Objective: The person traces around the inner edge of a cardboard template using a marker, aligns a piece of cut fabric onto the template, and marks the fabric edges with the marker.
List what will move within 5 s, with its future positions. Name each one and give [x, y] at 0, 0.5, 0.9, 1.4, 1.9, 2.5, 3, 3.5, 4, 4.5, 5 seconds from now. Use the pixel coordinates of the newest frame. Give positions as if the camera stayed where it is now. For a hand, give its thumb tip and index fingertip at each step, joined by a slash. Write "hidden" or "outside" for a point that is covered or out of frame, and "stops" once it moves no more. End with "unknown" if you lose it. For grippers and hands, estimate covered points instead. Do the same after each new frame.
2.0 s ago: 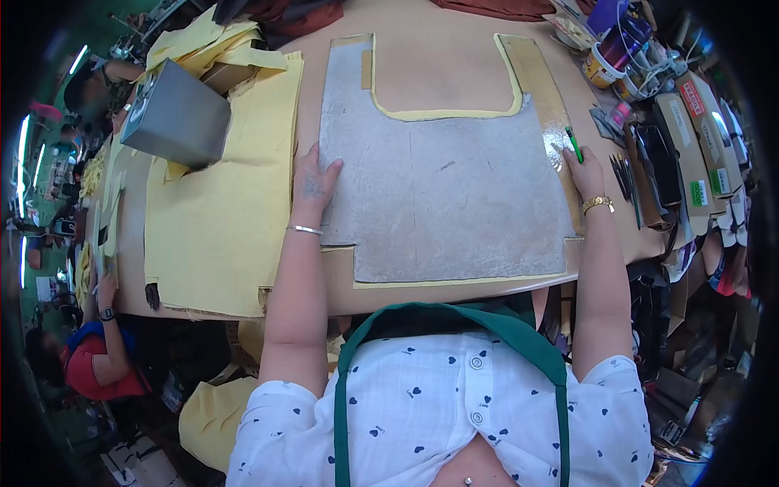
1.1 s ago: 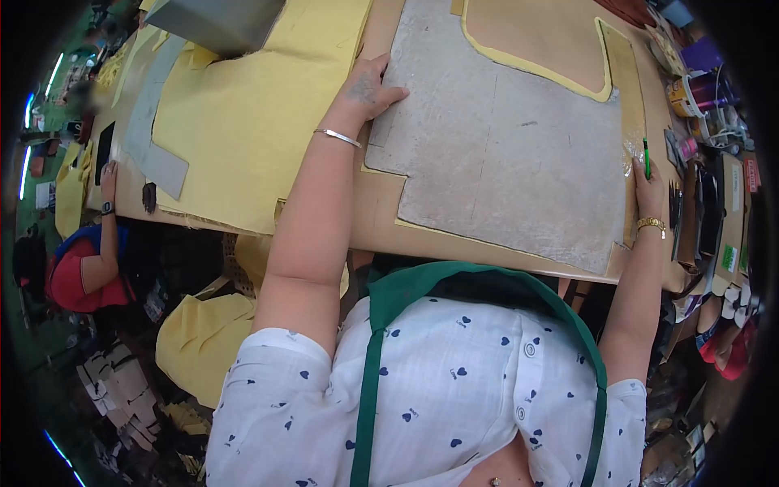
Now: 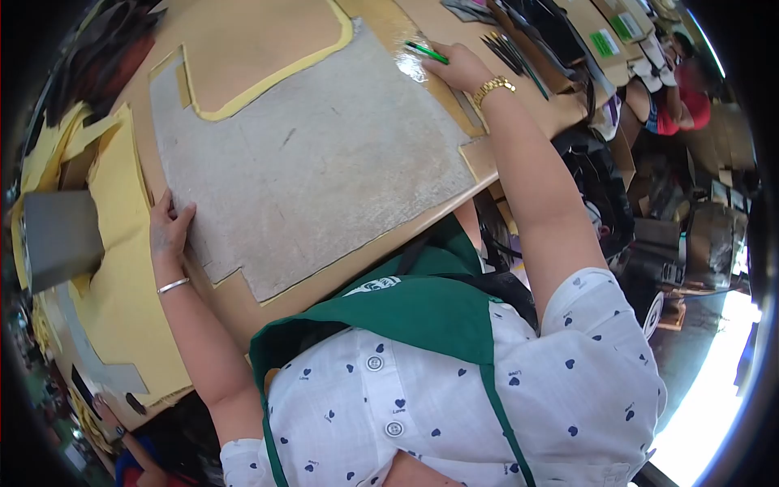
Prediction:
gray U-shaped cardboard template: [301, 156] [300, 150] [301, 150] [301, 149] [301, 149] [301, 150] [302, 150] [301, 150] [301, 152] [331, 138] [297, 158]

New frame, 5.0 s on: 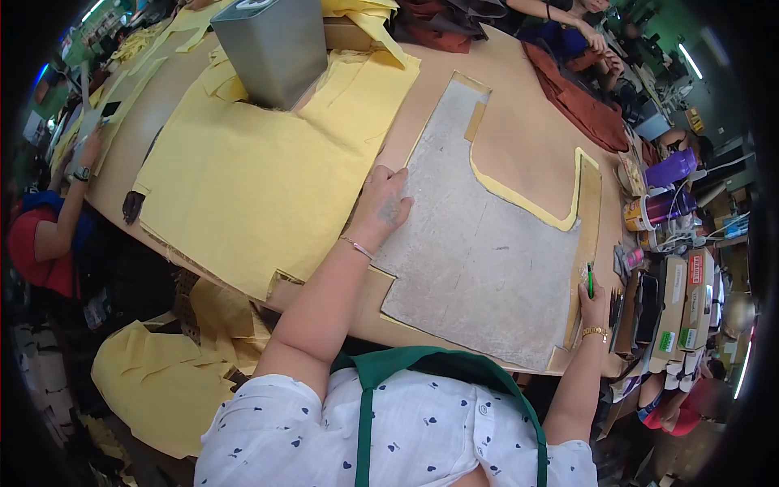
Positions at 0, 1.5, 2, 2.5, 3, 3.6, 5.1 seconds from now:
gray U-shaped cardboard template: [484, 262] [492, 260] [492, 262] [492, 260] [493, 260] [497, 261] [534, 250]
green marker pencil: [590, 281] [589, 278] [588, 277] [588, 275] [592, 275] [582, 232] [603, 237]
left hand: [408, 201]/[403, 172] [404, 196]/[403, 167] [407, 199]/[403, 169] [403, 197]/[400, 168] [405, 199]/[400, 169] [522, 183]/[513, 170] [571, 149]/[572, 142]
right hand: [580, 287]/[592, 273] [579, 284]/[591, 274] [581, 282]/[592, 272] [582, 279]/[593, 269] [585, 277]/[592, 277] [584, 236]/[589, 234] [595, 244]/[605, 244]

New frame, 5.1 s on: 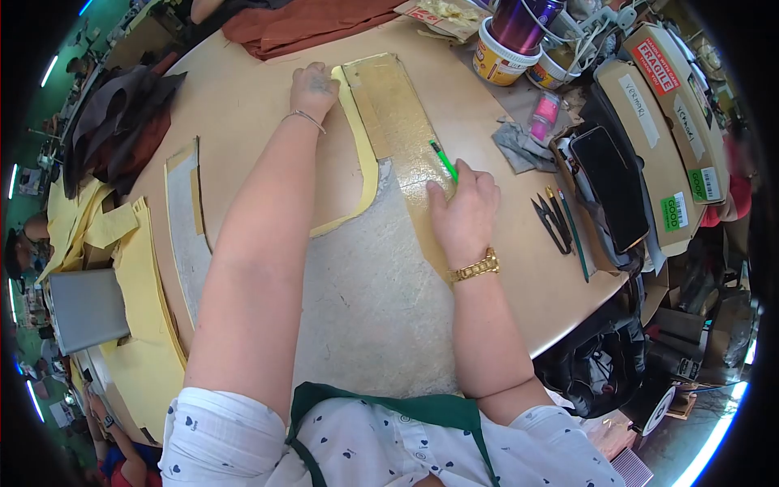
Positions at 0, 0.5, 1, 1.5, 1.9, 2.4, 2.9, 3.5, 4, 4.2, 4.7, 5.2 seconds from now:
gray U-shaped cardboard template: [326, 304] [312, 322] [313, 323] [310, 330] [309, 324] [307, 330] [309, 330] [307, 332] [310, 326] [316, 328] [311, 327] [309, 335]
U-shaped cut yellow fabric piece: [324, 229] [317, 234] [322, 233] [284, 238] stops
green marker pencil: [444, 161] [444, 170] [444, 169] [441, 168] [459, 160] [476, 244] [481, 231] [478, 233] [478, 223] [478, 222] [476, 225] [476, 229]
left hand: [329, 79]/[325, 68] [336, 69]/[327, 66] [334, 65]/[324, 64] [276, 95]/[286, 94] [190, 337]/[183, 330] [206, 337]/[199, 328] [209, 348]/[195, 330] [211, 350]/[189, 335] [214, 350]/[190, 338] [214, 351]/[190, 339] [214, 352]/[191, 340] [205, 366]/[198, 357]
right hand: [437, 185]/[457, 165] [438, 192]/[453, 172] [436, 196]/[450, 173] [434, 189]/[451, 169] [443, 179]/[460, 166] [461, 262]/[477, 254] [467, 248]/[481, 237] [464, 248]/[482, 236] [467, 241]/[485, 229] [467, 239]/[484, 230] [466, 243]/[482, 235] [463, 247]/[480, 243]

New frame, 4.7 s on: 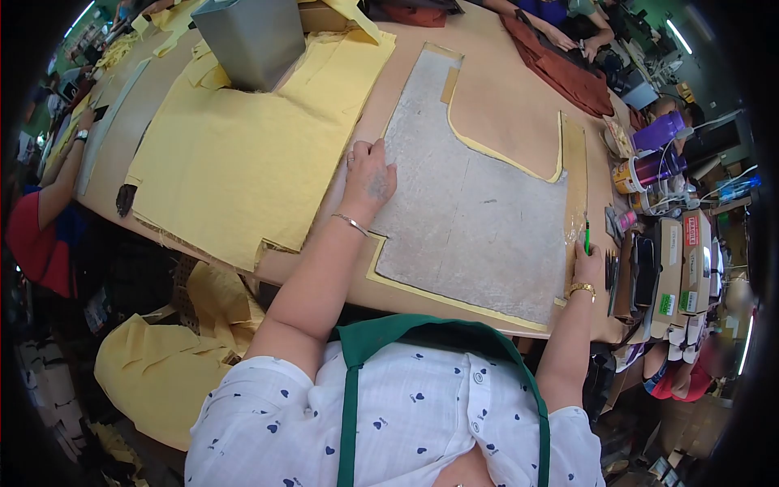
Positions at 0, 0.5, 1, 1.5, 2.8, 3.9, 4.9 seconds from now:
left hand: [391, 168]/[379, 142] [368, 169]/[364, 158] [367, 183]/[365, 173] [371, 187]/[367, 173] [369, 183]/[368, 170] [365, 189]/[367, 174] [361, 186]/[364, 165]

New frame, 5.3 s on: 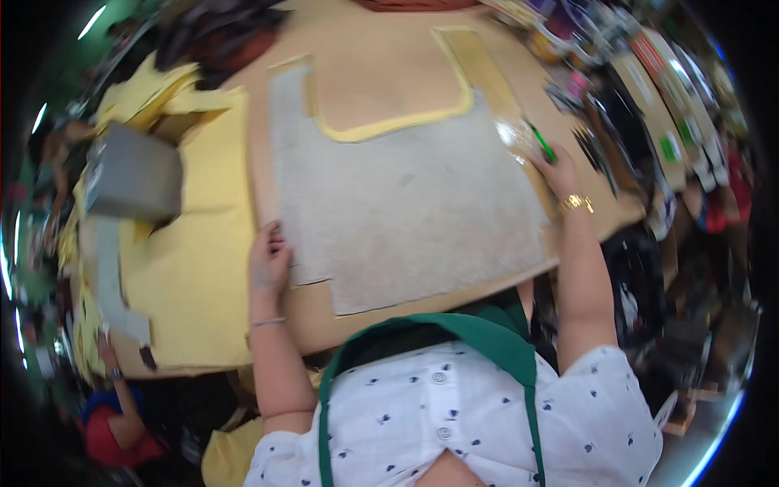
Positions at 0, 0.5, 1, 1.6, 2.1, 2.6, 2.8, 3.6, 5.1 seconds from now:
gray U-shaped cardboard template: [396, 205] [416, 196] [428, 196] [395, 205] [396, 182] stops
green marker pencil: [542, 142] [544, 143] [545, 145] [465, 132] [344, 188] [346, 64] [310, 19] [279, 42] [324, 140]
left hand: [289, 247]/[281, 223] [288, 249]/[280, 222] [288, 250]/[276, 225] [274, 231]/[268, 215] [303, 77]/[298, 68] [308, 70]/[293, 62] [307, 68]/[292, 62] [299, 72]/[291, 63] [306, 89]/[294, 66]
right hand: [530, 157]/[542, 154] [533, 157]/[542, 157] [534, 158]/[542, 156] [454, 133]/[461, 122] [345, 178]/[346, 166] [338, 75]/[346, 78] [307, 28]/[308, 37] [268, 54]/[274, 53] [321, 138]/[315, 131]

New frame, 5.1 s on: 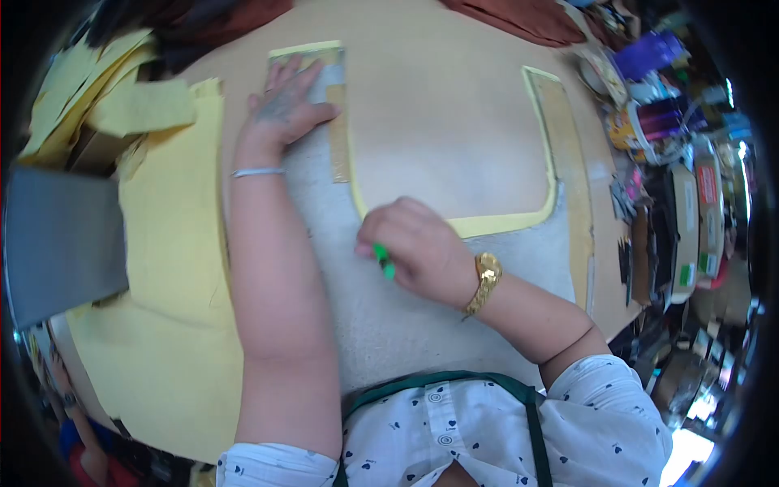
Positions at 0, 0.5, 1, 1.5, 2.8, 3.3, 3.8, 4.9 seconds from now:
green marker pencil: [385, 262] [589, 209] [421, 74] [373, 143] [361, 108] [618, 204] [598, 189] [596, 188]
right hand: [375, 250]/[371, 243] [569, 208]/[565, 205] [396, 77]/[394, 79] [351, 156]/[360, 147] [345, 128]/[350, 114] [598, 206]/[598, 201] [597, 208]/[594, 205] [596, 210]/[591, 202]

